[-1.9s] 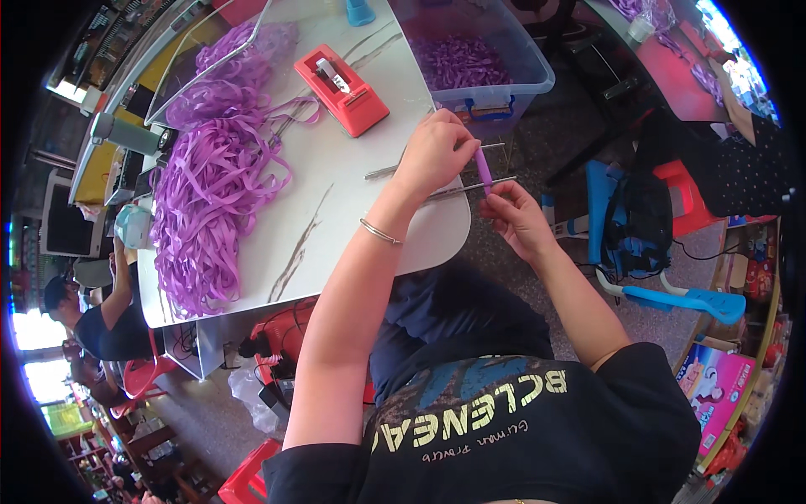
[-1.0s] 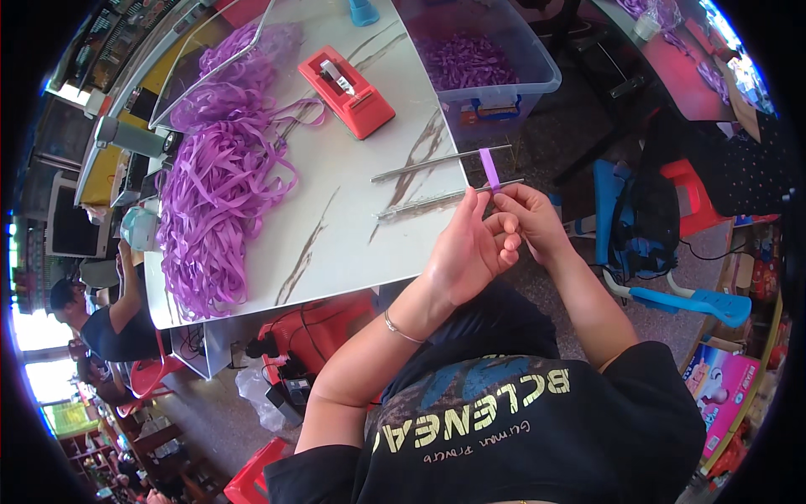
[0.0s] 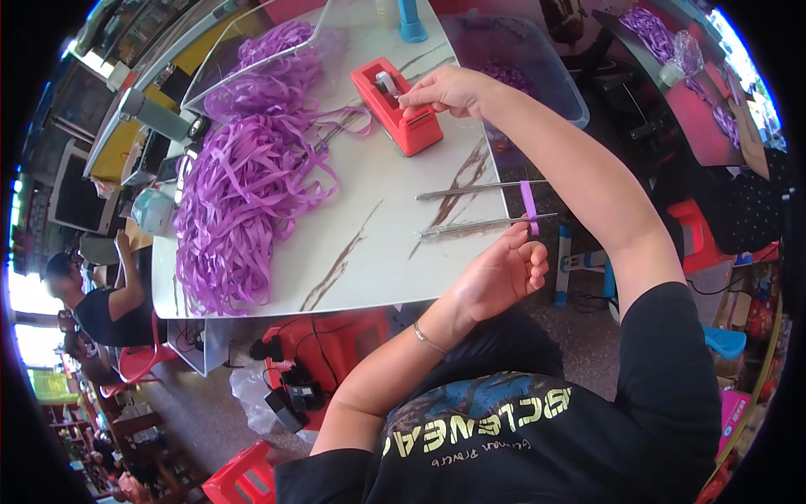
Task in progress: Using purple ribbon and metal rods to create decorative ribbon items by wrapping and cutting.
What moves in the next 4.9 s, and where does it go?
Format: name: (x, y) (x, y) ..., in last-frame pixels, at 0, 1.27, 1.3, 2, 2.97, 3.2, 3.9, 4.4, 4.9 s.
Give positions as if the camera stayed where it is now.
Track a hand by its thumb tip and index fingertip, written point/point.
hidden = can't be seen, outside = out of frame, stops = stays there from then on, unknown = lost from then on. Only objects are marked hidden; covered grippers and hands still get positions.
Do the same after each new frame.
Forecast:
piece of clear tape: hidden (477, 161) (485, 166) (525, 197) (541, 201) (534, 202) (541, 199) (530, 203) (526, 204)
left hand: (522, 228)/(530, 239) (528, 241)/(531, 227) (528, 242)/(531, 222) (527, 243)/(534, 225) (524, 247)/(544, 224) (525, 245)/(540, 221) stops
right hand: (399, 103)/(408, 110) (476, 159)/(486, 165) (488, 165)/(497, 172) (530, 200)/(541, 194) (526, 202)/(500, 197) (522, 199)/(508, 205) (539, 185)/(534, 202) (535, 197)/(535, 209) (531, 197)/(527, 207)

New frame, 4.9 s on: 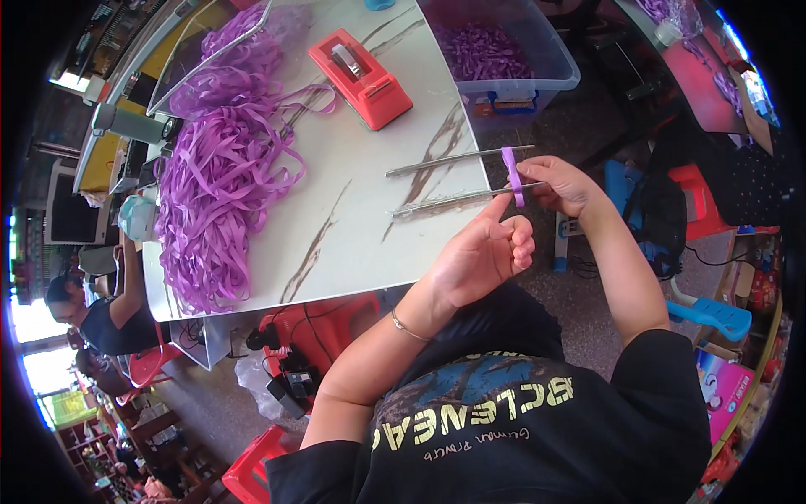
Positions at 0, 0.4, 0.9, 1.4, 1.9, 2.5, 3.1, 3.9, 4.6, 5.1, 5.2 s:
purple ribbon: (514, 176) (514, 177) (513, 176) (511, 173) (514, 176) (517, 175) (612, 174) (538, 222) (541, 179) hidden hidden
left hand: (508, 225)/(526, 189) (510, 224)/(526, 190) (508, 224)/(518, 196) (508, 224)/(520, 192) (507, 220)/(520, 197) outside outside (524, 229)/(532, 209) outside outside outside
right hand: (517, 164)/(514, 174) (505, 172)/(497, 177) (512, 166)/(504, 181) (513, 164)/(533, 173) (514, 165)/(505, 168) (516, 152)/(493, 164) (611, 161)/(594, 163) (549, 241)/(534, 203) (550, 178)/(553, 175) (487, 126)/(477, 119) (460, 198)/(449, 194)

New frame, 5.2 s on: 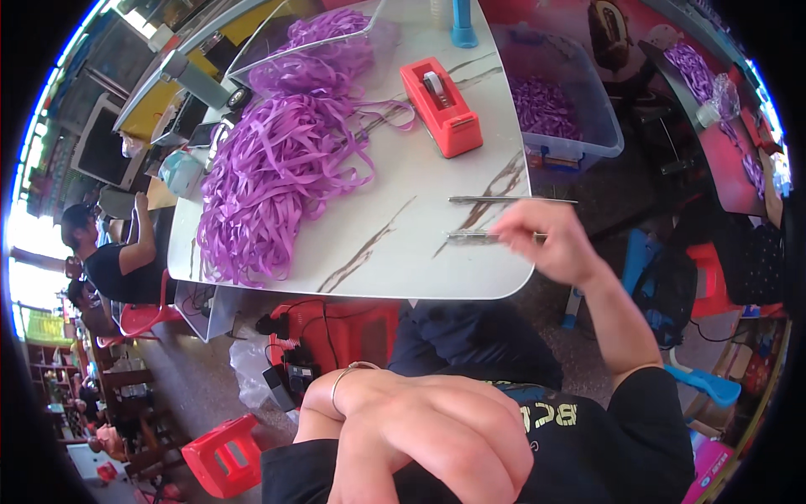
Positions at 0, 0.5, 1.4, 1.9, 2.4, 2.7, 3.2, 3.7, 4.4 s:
purple ribbon: hidden hidden (456, 227) (599, 290) (611, 273) (597, 273) (577, 277) (562, 269) (554, 257)
left hand: outside (387, 153)/(377, 140) (514, 289)/(512, 286) (566, 330)/(585, 297) (592, 279)/(597, 275) (590, 258)/(590, 269) (588, 240)/(592, 253) (569, 215)/(576, 225) (532, 200)/(538, 216)
right hand: (511, 233)/(503, 227) (470, 268)/(469, 262) (528, 284)/(522, 255) (628, 277)/(621, 263) (608, 264)/(609, 260) (629, 251)/(621, 253) (577, 300)/(562, 296) (553, 319)/(543, 320) (559, 332)/(557, 328)

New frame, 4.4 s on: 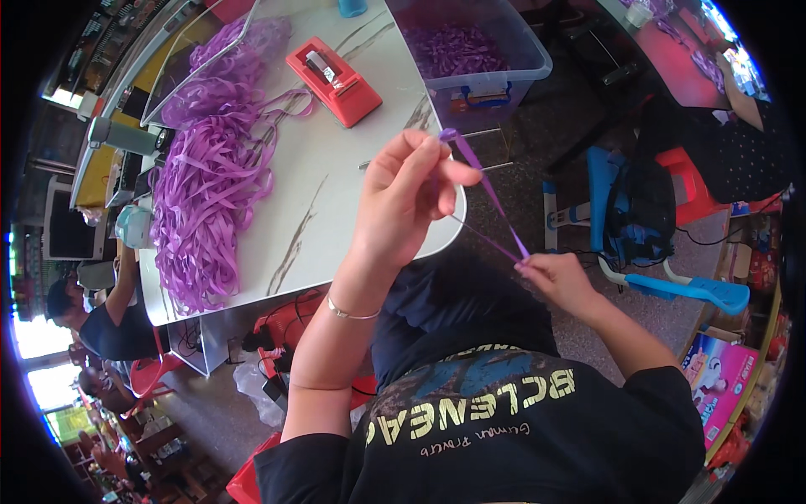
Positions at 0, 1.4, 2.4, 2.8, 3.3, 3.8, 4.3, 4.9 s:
purple ribbon: (487, 194) (509, 213) (520, 159) (479, 142) (481, 167) (497, 242) (507, 253) (500, 251)
left hand: (426, 140)/(438, 155) (492, 209)/(491, 223) (457, 123)/(456, 119) (467, 129)/(462, 129) (475, 133)/(463, 132) (469, 127)/(461, 128) stops
right hand: (526, 272)/(524, 268) (546, 206)/(541, 181) (526, 138)/(520, 148) (489, 151)/(483, 159) (486, 202)/(478, 205) (520, 353)/(513, 350) (530, 369)/(521, 365) (516, 364)/(510, 363)

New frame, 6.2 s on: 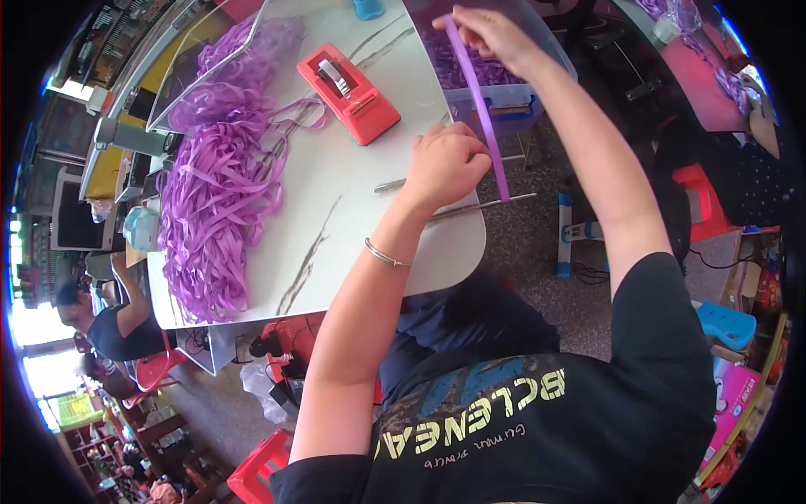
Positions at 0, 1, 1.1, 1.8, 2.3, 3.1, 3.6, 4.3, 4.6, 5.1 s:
purple ribbon: (482, 111) (512, 172) (508, 159) (499, 177) (501, 181) (503, 189) (497, 189) (505, 201) (503, 213) (497, 191)
piece of clear tape: hidden hidden hidden hidden hidden hidden hidden (359, 96) (365, 105) (477, 164)
left hand: (481, 159)/(481, 161) (488, 157)/(483, 158) (488, 156)/(483, 157) (491, 157)/(484, 157) (491, 161)/(487, 155) (498, 232)/(505, 215) (498, 242)/(501, 219) (500, 244)/(510, 212) stops
right hand: (455, 14)/(438, 29) (542, 177)/(517, 173) (531, 139)/(507, 143) (505, 196)/(500, 198) (507, 206)/(501, 210) (535, 150)/(526, 169) (348, 89)/(359, 95) (370, 116)/(379, 124) (372, 113)/(391, 113) (478, 162)/(491, 164)

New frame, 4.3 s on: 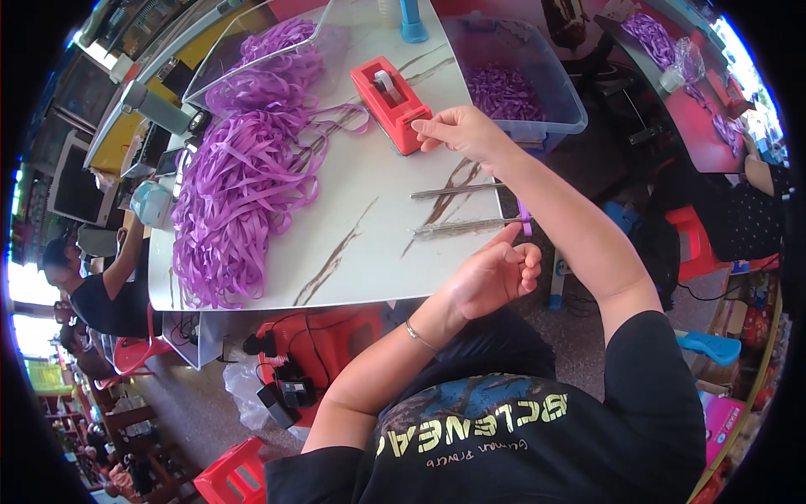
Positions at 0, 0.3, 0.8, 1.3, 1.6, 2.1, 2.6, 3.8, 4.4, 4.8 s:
piece of clear tape: (407, 111) (409, 120) (502, 186) (518, 198) (520, 201) (521, 205) (519, 204) hidden hidden hidden
right hand: (415, 130)/(419, 139) (416, 129)/(430, 132) (505, 184)/(513, 187) (521, 204)/(534, 196) (522, 204)/(544, 192) (523, 197)/(501, 193) (517, 196)/(504, 207) (520, 202)/(512, 213) (508, 199)/(499, 214) (537, 189)/(531, 208)

